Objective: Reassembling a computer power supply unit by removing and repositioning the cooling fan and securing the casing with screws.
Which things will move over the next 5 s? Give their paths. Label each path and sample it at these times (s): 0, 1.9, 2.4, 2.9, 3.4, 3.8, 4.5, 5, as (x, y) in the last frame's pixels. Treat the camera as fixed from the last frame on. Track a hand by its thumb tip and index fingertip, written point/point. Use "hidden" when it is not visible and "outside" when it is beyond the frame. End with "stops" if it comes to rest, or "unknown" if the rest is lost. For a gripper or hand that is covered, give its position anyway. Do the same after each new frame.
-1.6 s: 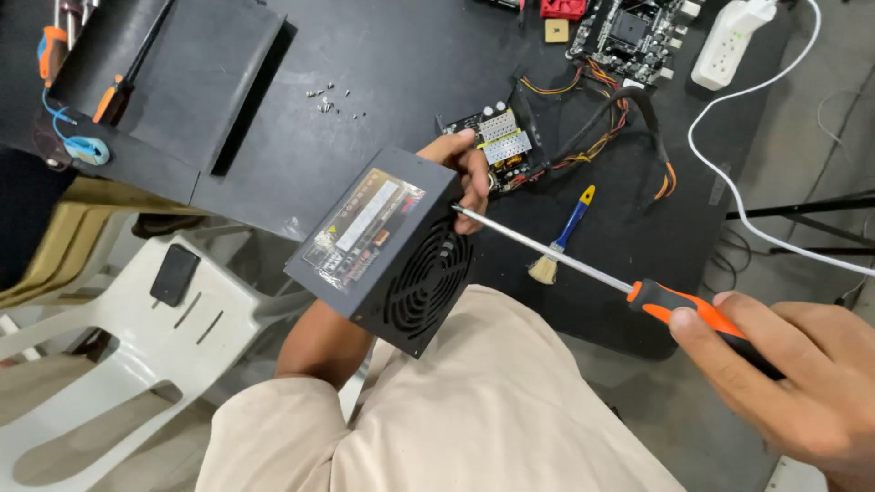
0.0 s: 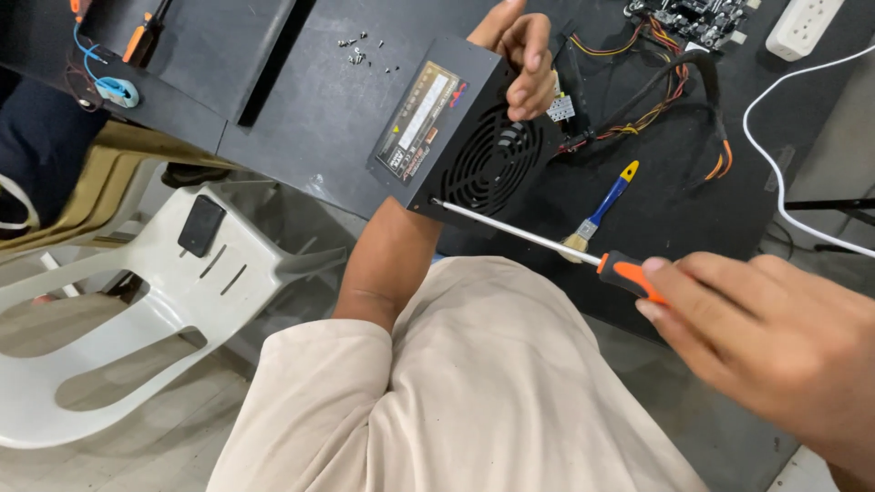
black power supply cover with fan: (458, 137) (414, 109) (407, 147) (413, 144) (406, 149) (390, 136) (498, 86) (490, 122)
orange and black screwdriver with silver shaft: (602, 262) (624, 267) (746, 202) (745, 220) (712, 213) (675, 194) (677, 219) (677, 219)
left hand: (512, 7)/(528, 72) outside/(466, 11) outside/(421, 51) outside/(435, 55) outside/(435, 70) (326, 20)/(372, 41) (393, 60)/(430, 44) (414, 73)/(441, 51)
right hand: (649, 297)/(655, 275) (634, 298)/(636, 277) (703, 224)/(707, 212) (692, 227)/(697, 243) (688, 231)/(686, 223) (695, 243)/(702, 225) (605, 219)/(613, 198) (534, 182)/(517, 179)

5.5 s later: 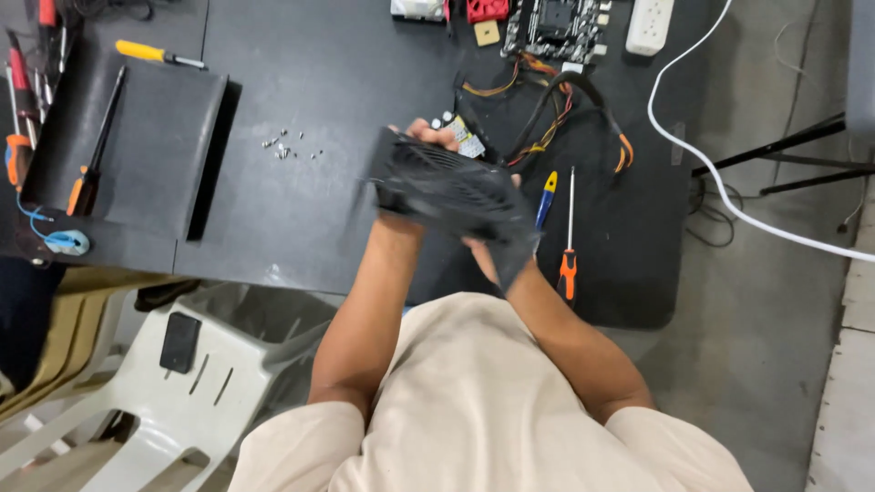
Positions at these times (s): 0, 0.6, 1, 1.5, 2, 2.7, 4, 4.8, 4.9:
black power supply cover with fan: (448, 191) (429, 148) (435, 133) (434, 110) (434, 119) (425, 157) (446, 145) stops
left hand: (410, 149)/(423, 125) (387, 139)/(366, 154) (414, 99)/(415, 98) (427, 78)/(422, 79) (424, 83)/(416, 67) (395, 133)/(412, 147) (427, 117)/(421, 102) (434, 108)/(424, 85) (439, 108)/(419, 106)
right hand: (522, 185)/(489, 183) (498, 196)/(495, 185) (480, 195)/(480, 188) (474, 207)/(464, 211) (481, 210)/(484, 217) (487, 190)/(477, 183) (486, 204)/(486, 199) stops

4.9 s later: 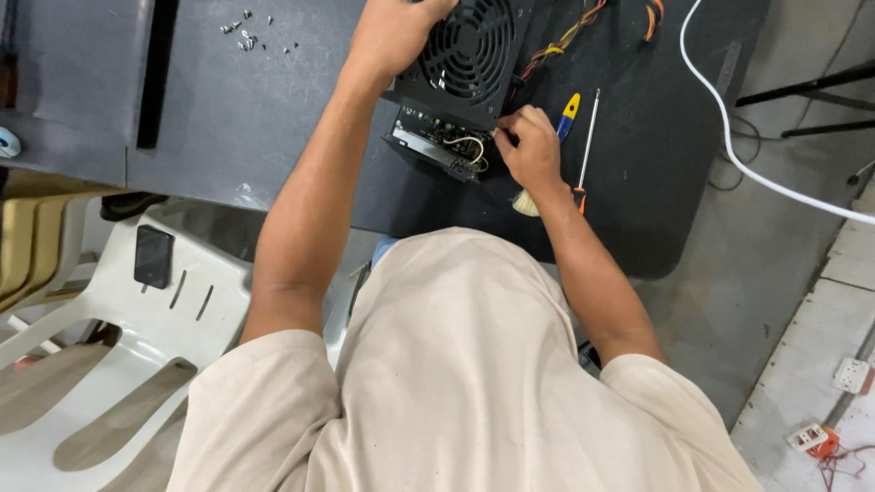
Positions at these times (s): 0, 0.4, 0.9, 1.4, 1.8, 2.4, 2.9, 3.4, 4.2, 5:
black power supply cover with fan: (462, 49) (474, 56) (467, 58) (463, 82) (463, 86) (483, 96) (485, 103) (470, 83) (487, 108) (464, 106)
left hand: outside (469, 3)/(449, 1) (460, 6)/outside (437, 37)/(442, 43) (445, 39)/(445, 40) (506, 40)/(509, 27) (520, 48)/(521, 45) (485, 16)/(481, 22) unknown
right hand: (497, 128)/(497, 126) (496, 132)/(504, 126) (500, 133)/(508, 138) (507, 99)/(501, 98) (499, 119)/(493, 102) (503, 151)/(492, 140) (501, 160)/(483, 158) (503, 137)/(485, 144) (517, 131)/(539, 104) (468, 67)/(447, 10)

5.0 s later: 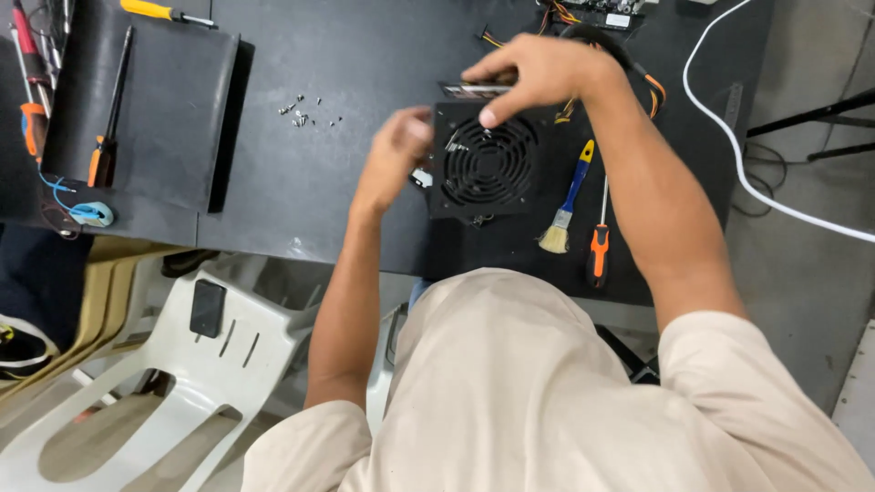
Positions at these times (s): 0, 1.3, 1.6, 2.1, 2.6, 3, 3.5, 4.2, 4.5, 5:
black power supply cover with fan: (485, 154) (473, 157) (472, 162) (476, 156) (482, 157) (497, 175) (502, 172) (505, 169) (508, 187) (511, 189)
power supply base with circuit board and cables: (432, 172) (432, 172) (432, 172) (432, 172) (496, 166) (499, 136) (515, 120) (546, 131) (553, 137) (542, 145)
left hand: (412, 123)/(434, 114) (463, 177)/(459, 171) (468, 183)/(464, 182) (457, 185)/(455, 219) (401, 142)/(421, 149) (443, 178)/(447, 184) (448, 176)/(446, 186) (455, 187)/(457, 198) (465, 193)/(466, 184) (464, 180)/(455, 179)
right hand: (488, 122)/(466, 77) (515, 164)/(534, 155) (519, 164)/(534, 158) (521, 164)/(532, 158) (533, 162)/(529, 147) (547, 158)/(540, 141) (554, 154)/(546, 136) (559, 149)/(554, 136) (557, 164)/(554, 142) (551, 165)/(545, 155)

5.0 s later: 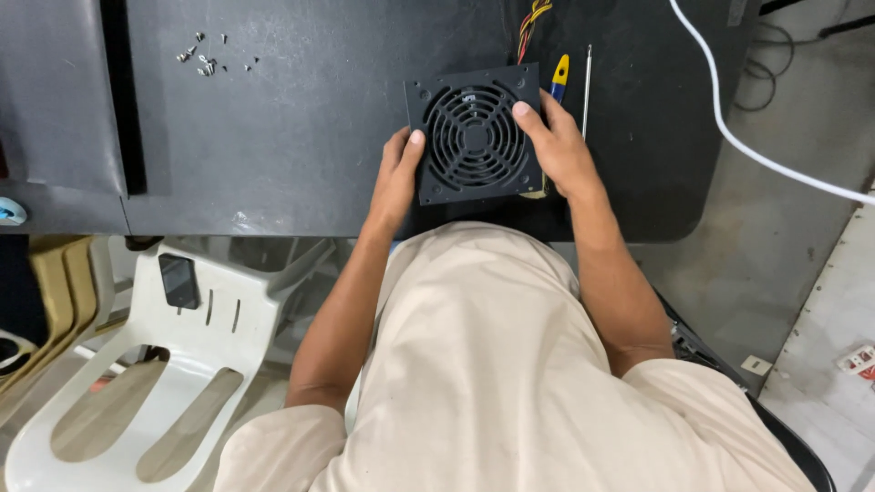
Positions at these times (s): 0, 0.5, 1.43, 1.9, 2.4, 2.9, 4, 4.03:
black power supply cover with fan: (474, 135) (474, 123) (472, 124) (468, 123) (467, 118) (463, 119) stops
power supply base with circuit board and cables: (474, 142) (474, 132) (471, 130) (467, 128) (467, 123) stops
left hand: (416, 134)/(410, 125) (411, 105)/(409, 148) (413, 106)/(415, 115) (411, 99)/(412, 110) (426, 101)/(405, 106) (423, 99)/(400, 101) (409, 98)/(397, 106) (410, 98)/(396, 107)
right hand: (518, 103)/(512, 87) (522, 90)/(522, 70) (514, 87)/(522, 78) (513, 83)/(521, 76) (511, 80)/(517, 81) (502, 96)/(510, 79) (500, 96)/(509, 98) (500, 95)/(509, 97)

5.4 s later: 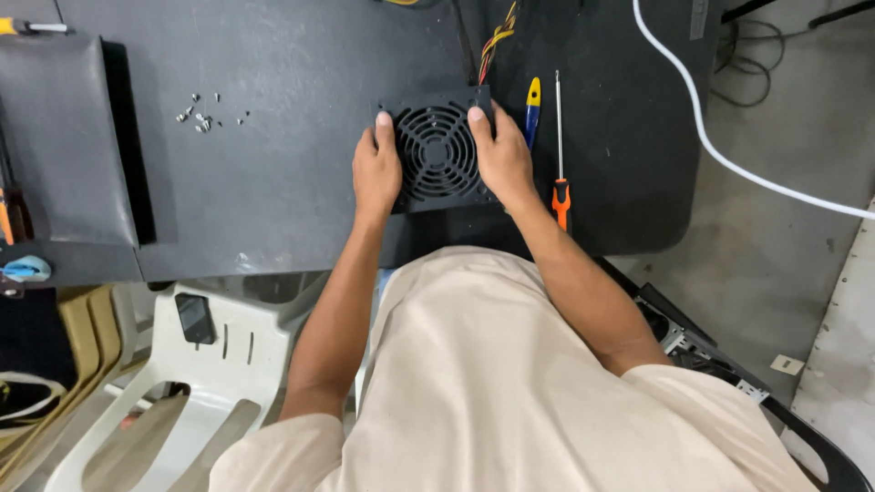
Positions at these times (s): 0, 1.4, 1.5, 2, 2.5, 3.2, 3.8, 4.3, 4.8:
black power supply cover with fan: (435, 152) (437, 153) (435, 150) (436, 156) (404, 147) (417, 153) (416, 150) (417, 163) (411, 163)
power supply base with circuit board and cables: (435, 159) (438, 159) (436, 155) (438, 161) (395, 154) (404, 158) (402, 155) (403, 165) (397, 166)
left hand: (384, 114)/(372, 124) (387, 116)/(371, 93) (393, 123)/(367, 93) (424, 145)/(376, 112) (442, 182)/(395, 97) (455, 179)/(417, 110) (468, 175)/(410, 105) (465, 155)/(425, 114) (456, 177)/(403, 109)
right hand: (474, 106)/(487, 101) (476, 91)/(477, 79) (477, 91)/(481, 78) (399, 112)/(417, 96) (437, 99)/(428, 89) (438, 96)/(426, 84) (438, 96)/(424, 95) (437, 99)/(426, 97) (459, 121)/(446, 118)

